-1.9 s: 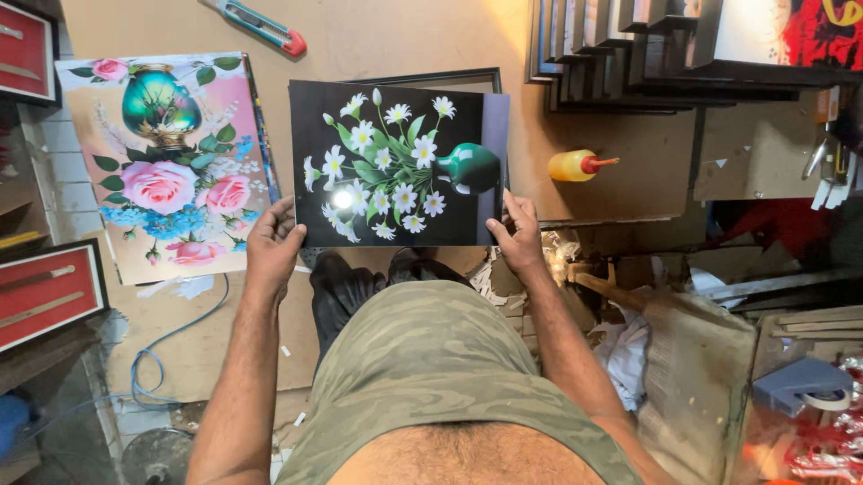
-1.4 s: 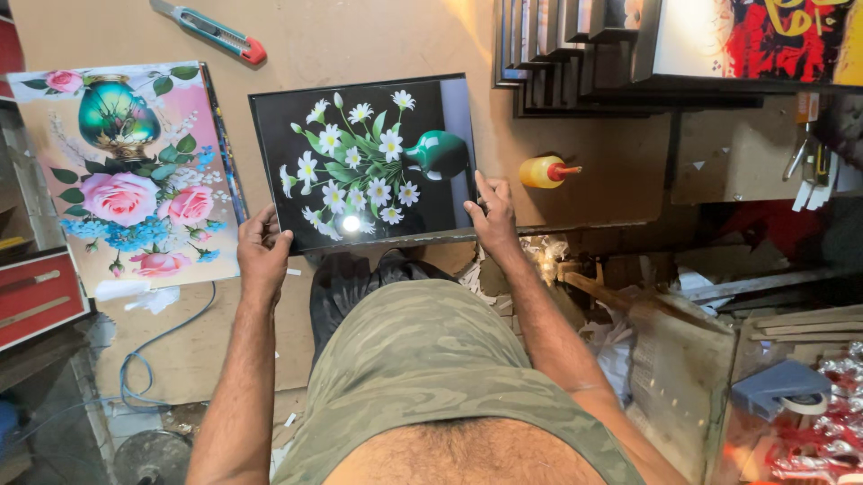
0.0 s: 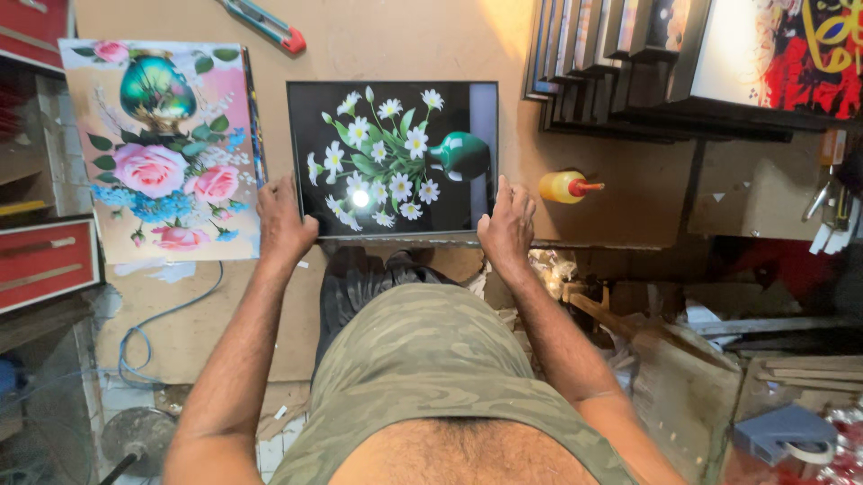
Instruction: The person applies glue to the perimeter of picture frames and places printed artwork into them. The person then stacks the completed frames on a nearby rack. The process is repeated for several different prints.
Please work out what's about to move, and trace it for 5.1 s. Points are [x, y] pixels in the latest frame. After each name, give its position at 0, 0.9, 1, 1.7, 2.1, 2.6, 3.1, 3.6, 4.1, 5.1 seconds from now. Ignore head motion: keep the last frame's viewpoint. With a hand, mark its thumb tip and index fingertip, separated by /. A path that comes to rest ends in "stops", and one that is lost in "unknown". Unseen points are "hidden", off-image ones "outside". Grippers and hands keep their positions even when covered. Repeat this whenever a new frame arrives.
white daisy print with green vase: [392, 158] [393, 153] [398, 155] outside outside outside stops
black rectangular picture frame: [392, 160] [392, 156] [398, 157] outside outside outside stops
black rectangular picture frame: hidden hidden hidden hidden hidden hidden hidden outside outside [394, 162]
left hand: [307, 216]/[290, 175] [332, 199]/[286, 164] [334, 240]/[296, 205] [341, 162]/[339, 97] [679, 5]/outside [472, 96]/[458, 74] [337, 209]/[351, 196] [446, 174]/[444, 153] [587, 282]/[619, 231] [313, 187]/[289, 165]
right hand: [487, 218]/[505, 178] [477, 191]/[512, 165] [476, 226]/[502, 208] [736, 249]/[768, 209] outside outside outside outside outside [527, 206]/[564, 199]

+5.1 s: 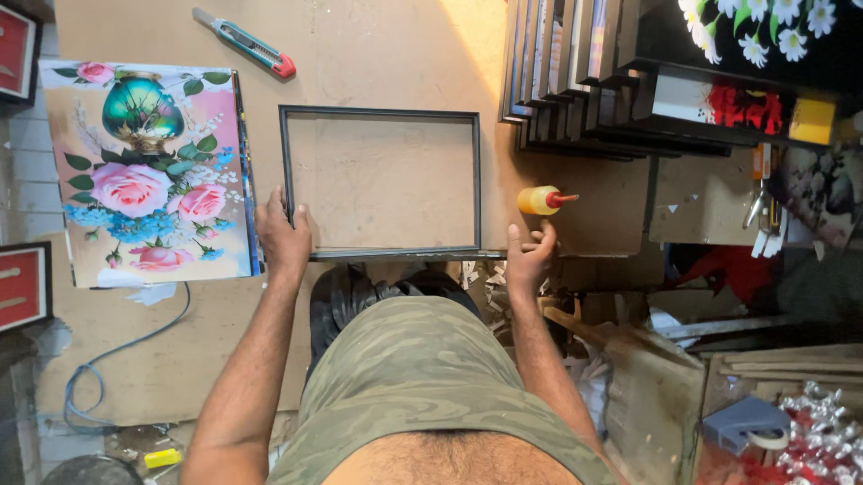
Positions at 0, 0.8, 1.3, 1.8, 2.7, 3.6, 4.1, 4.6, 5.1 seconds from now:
yellow glue bottle with red nozzle: [541, 201] [454, 179] [319, 115] [305, 113] [482, 173] [356, 150] [309, 127] [301, 262] [476, 247]
left hand: [301, 206]/[277, 185] [297, 197]/[279, 166] [301, 197]/[278, 157] [295, 211]/[277, 161] [295, 202]/[274, 158] [285, 188]/[278, 151] [290, 192]/[285, 152] [289, 189]/[282, 148] [287, 185]/[281, 148]
right hand: [508, 219]/[540, 212] [449, 181]/[462, 163] [302, 125]/[318, 93] [289, 120]/[307, 93] [472, 181]/[491, 158] [346, 156]/[371, 136] [297, 134]/[318, 111] [301, 276]/[305, 243] [467, 251]/[488, 230]

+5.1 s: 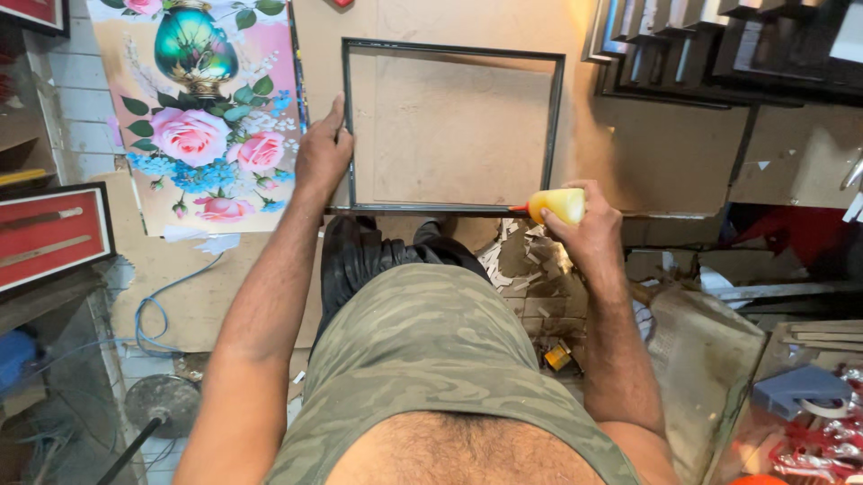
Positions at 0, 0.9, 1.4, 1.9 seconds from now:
yellow glue bottle with red nozzle: [554, 206] [604, 157] [594, 158] [594, 158]
left hand: [347, 130]/[341, 89] [201, 206]/[172, 192] [160, 219]/[131, 206] [165, 229]/[143, 208]
right hand: [543, 209]/[568, 187] [588, 165]/[632, 136] [435, 210]/[440, 196] [306, 233]/[319, 209]

